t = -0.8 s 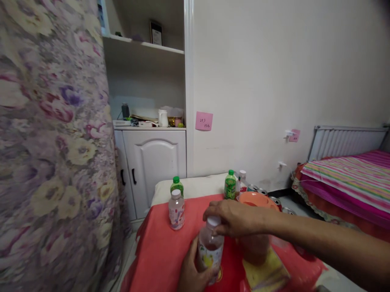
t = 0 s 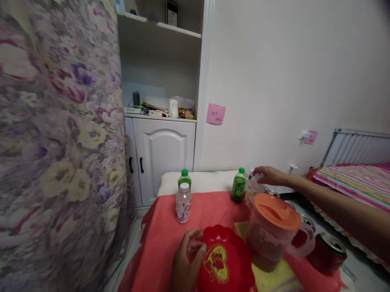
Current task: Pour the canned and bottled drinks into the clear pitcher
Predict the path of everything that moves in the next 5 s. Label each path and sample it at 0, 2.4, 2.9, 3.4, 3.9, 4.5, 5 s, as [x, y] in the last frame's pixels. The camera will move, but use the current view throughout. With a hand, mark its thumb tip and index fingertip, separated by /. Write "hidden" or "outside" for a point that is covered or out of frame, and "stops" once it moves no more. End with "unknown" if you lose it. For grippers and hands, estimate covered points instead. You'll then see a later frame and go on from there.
clear bottle with pink and white label: [183, 204] [183, 204] [183, 204] [183, 204] [182, 210] [186, 215] [213, 256]
white bottle cap: [184, 187] [184, 187] [184, 187] [184, 187] [183, 192] [194, 204] [233, 256]
right hand: [260, 180]/[253, 177] [257, 187]/[255, 181] [259, 185]/[252, 178] [194, 212]/[187, 199] [180, 198]/[180, 189] [198, 210]/[188, 200] [236, 271]/[223, 248]

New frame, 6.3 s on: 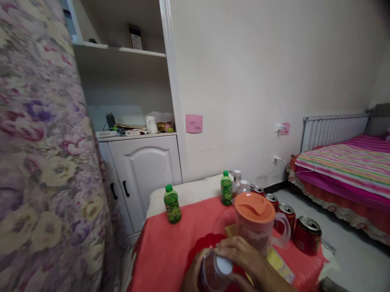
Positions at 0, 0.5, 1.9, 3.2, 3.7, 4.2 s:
white bottle cap: [224, 264] [225, 259] [225, 264] [292, 258] [285, 252] [282, 251]
right hand: [230, 279]/[214, 253] [227, 274]/[216, 249] [225, 280]/[216, 253] [289, 248]/[285, 256] [287, 257]/[279, 246] [286, 256]/[281, 249]

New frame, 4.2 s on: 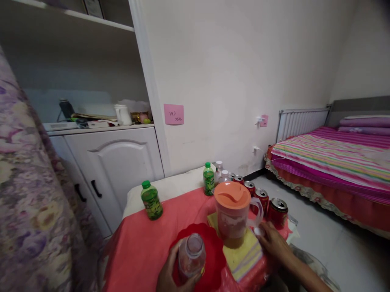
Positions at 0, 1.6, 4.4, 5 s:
right hand: [260, 236]/[256, 231] [263, 252]/[258, 246] [262, 215]/[262, 210] [258, 207]/[259, 221]

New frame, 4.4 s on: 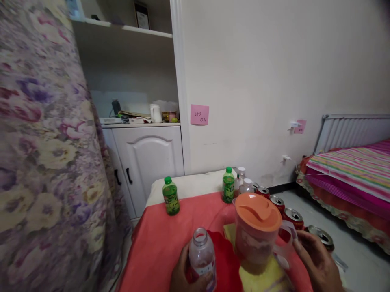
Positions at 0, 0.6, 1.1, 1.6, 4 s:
right hand: [294, 242]/[294, 235] [290, 231]/[289, 247] unknown

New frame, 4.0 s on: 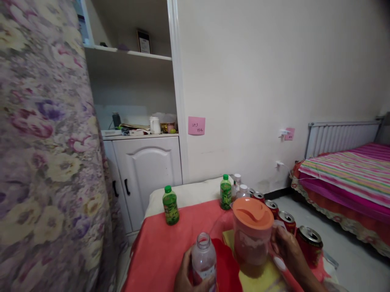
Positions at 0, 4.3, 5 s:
right hand: [277, 225]/[274, 244] [231, 203]/[253, 205] [229, 207]/[251, 204]

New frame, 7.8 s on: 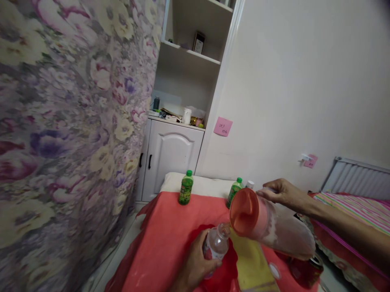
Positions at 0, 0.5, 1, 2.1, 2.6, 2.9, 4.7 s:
clear pitcher with orange lid: [271, 224] [271, 224] [270, 224] [271, 224] [269, 224] [268, 223] [262, 229]
right hand: [256, 193]/[275, 198] [255, 193]/[275, 198] [253, 194]/[273, 198] [254, 195]/[272, 198] [251, 194]/[271, 200] [251, 193]/[270, 200] [257, 195]/[273, 207]

